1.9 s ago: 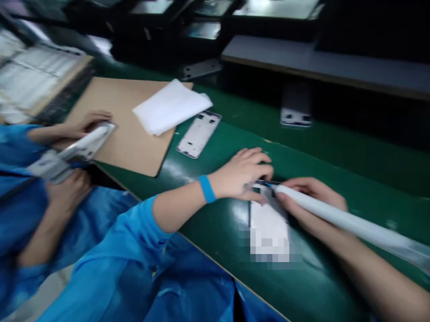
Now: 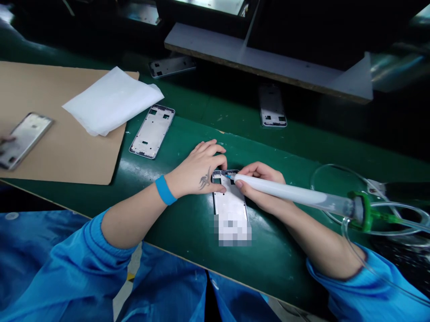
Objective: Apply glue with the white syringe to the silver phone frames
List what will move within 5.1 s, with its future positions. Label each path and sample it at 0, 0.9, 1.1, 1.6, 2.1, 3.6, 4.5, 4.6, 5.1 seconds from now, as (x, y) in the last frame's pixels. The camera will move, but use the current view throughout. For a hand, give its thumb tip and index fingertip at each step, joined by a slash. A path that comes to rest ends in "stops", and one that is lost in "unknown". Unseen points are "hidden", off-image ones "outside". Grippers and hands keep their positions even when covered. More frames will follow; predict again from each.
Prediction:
white glue syringe: (300, 196) (305, 195) (305, 195) (301, 193) (299, 194) (309, 236) (301, 174) (293, 179) (284, 181)
silver phone frame: (230, 207) (232, 206) (232, 205) (231, 206) (237, 205) (362, 73) stops
silver phone frame: (272, 106) (272, 106) (272, 106) (272, 106) (272, 106) (245, 192) (232, 201) stops
left hand: (225, 193)/(223, 172) (226, 193)/(223, 173) (226, 193)/(223, 173) (227, 194)/(224, 173) (228, 194)/(223, 172) (214, 155)/(221, 151) (224, 179)/(221, 161) stops
right hand: (233, 181)/(239, 177) (235, 180)/(243, 177) (235, 179)/(244, 177) (234, 177)/(241, 174) (240, 174)/(244, 172) (270, 207)/(285, 187) (242, 169)/(238, 164) (236, 173)/(237, 165) (232, 172)/(236, 165)

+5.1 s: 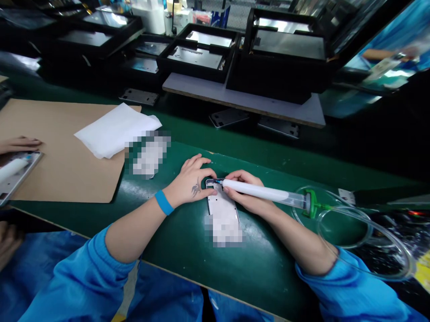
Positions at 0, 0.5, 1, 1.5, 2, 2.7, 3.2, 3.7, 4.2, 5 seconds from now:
white glue syringe: (267, 194) (268, 193) (270, 194) (274, 194) (276, 192) (272, 191) (272, 191) (253, 207) (281, 153) (253, 238)
silver phone frame: (224, 212) (224, 213) (223, 212) (223, 211) (224, 211) (221, 212) (221, 212) (215, 182) (251, 125) (251, 125)
silver phone frame: (228, 118) (228, 118) (228, 118) (228, 118) (228, 118) (228, 118) (228, 118) (228, 118) (287, 129) (223, 215)
left hand: (217, 195)/(215, 180) (218, 195)/(215, 181) (218, 195)/(215, 181) (218, 195)/(215, 181) (219, 195)/(216, 181) (217, 196)/(215, 182) (218, 196)/(216, 181) (206, 164)/(201, 157) (206, 171)/(205, 165) (218, 186)/(222, 178)
right hand: (223, 188)/(227, 182) (224, 188)/(227, 183) (224, 190)/(229, 185) (226, 190)/(231, 185) (228, 189)/(233, 185) (226, 186)/(230, 183) (226, 186)/(230, 183) (221, 189)/(223, 174) (272, 138)/(281, 138) (232, 219)/(230, 202)

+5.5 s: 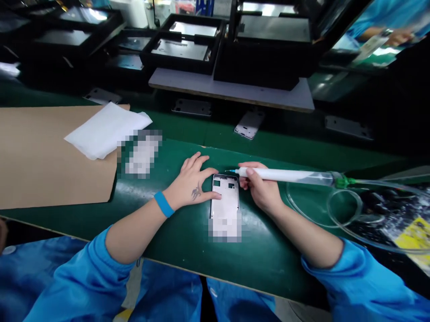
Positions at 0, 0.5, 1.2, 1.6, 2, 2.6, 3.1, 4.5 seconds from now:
white glue syringe: (289, 175) (270, 193) (269, 193) (270, 193) (272, 193) (274, 191) (272, 191) (268, 190)
left hand: (221, 200)/(216, 173) (217, 194)/(211, 181) stops
right hand: (245, 167)/(239, 166) (223, 187)/(229, 181) (221, 187)/(227, 182) (222, 189)/(228, 184) (223, 190)/(230, 184) (224, 188)/(232, 184) (224, 189)/(231, 185) (221, 186)/(227, 183)

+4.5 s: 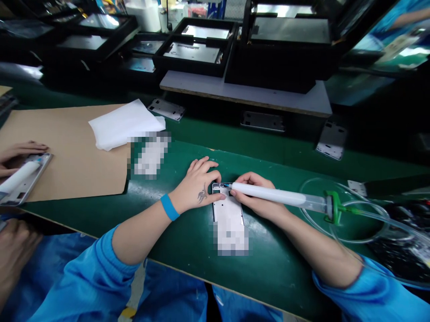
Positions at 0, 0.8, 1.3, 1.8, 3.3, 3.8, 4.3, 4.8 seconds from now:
white glue syringe: (281, 197) (240, 152) (287, 145) (287, 147) (275, 187) (270, 193) stops
silver phone frame: (229, 218) (225, 134) (331, 149) stops
silver phone frame: (263, 121) (263, 121) (276, 125) (278, 134) (222, 208) (224, 210) stops
left hand: (226, 199)/(218, 185) (207, 165)/(209, 164) (205, 173)/(208, 170) (207, 178)/(207, 173) (220, 187)/(213, 176) (223, 192)/(216, 179) stops
right hand: (230, 190)/(237, 187) (225, 139)/(227, 125) (275, 139)/(290, 121) (278, 139)/(294, 127) (226, 182)/(232, 179) (224, 185)/(228, 179) stops

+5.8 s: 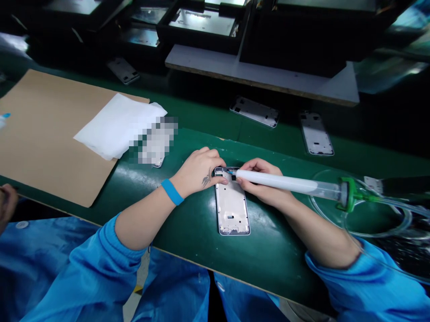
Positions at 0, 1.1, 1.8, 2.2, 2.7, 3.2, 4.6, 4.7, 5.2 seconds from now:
white glue syringe: (292, 184) (293, 183) (294, 183) (297, 183) (246, 167) (290, 139) (264, 209) (270, 210) (311, 183)
silver phone frame: (232, 202) (232, 201) (234, 198) (234, 198) (244, 152) (297, 129) stops
silver phone frame: (255, 112) (255, 112) (255, 112) (255, 112) (255, 112) (334, 109) (249, 197) (249, 199) (238, 192)
left hand: (233, 184)/(224, 169) (237, 183)/(225, 168) (239, 184)/(227, 168) (239, 185)/(227, 167) (215, 142)/(206, 126) (214, 148)/(206, 138) (228, 171)/(221, 147) (230, 178)/(225, 150) (221, 169)/(227, 146)
right hand: (235, 179)/(241, 173) (235, 177)/(245, 172) (235, 174)/(243, 170) (235, 174)/(246, 170) (225, 150)/(230, 135) (284, 125)/(289, 112) (248, 193)/(242, 179) (247, 195)/(241, 177) (265, 162)/(261, 152)

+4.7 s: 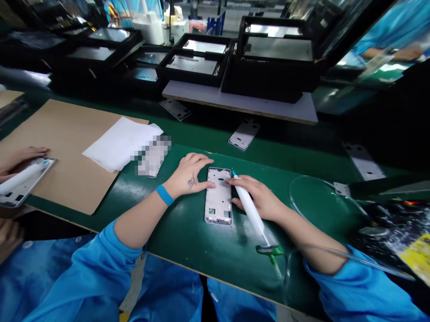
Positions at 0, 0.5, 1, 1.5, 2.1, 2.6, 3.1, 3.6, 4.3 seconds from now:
white glue syringe: (251, 213) (281, 188) (278, 186) (269, 192) (264, 194) (265, 193) (267, 193) (270, 191) (272, 190)
silver phone frame: (219, 196) (212, 192) (198, 193) (217, 201) (214, 200) (215, 200) (213, 200) (214, 199) (216, 197)
left hand: (217, 186)/(213, 163) (210, 178)/(214, 159) (219, 199)/(210, 161) (223, 195)/(212, 181) (219, 193)/(212, 181) (217, 193)/(212, 181) (220, 194)/(213, 181) stops
right hand: (232, 201)/(226, 184) (244, 171)/(242, 163) (238, 173)/(235, 169) (224, 186)/(230, 183) (221, 188)/(225, 182) (221, 188)/(225, 182) (221, 190)/(226, 183) (223, 189)/(228, 183) (224, 188)/(230, 183)

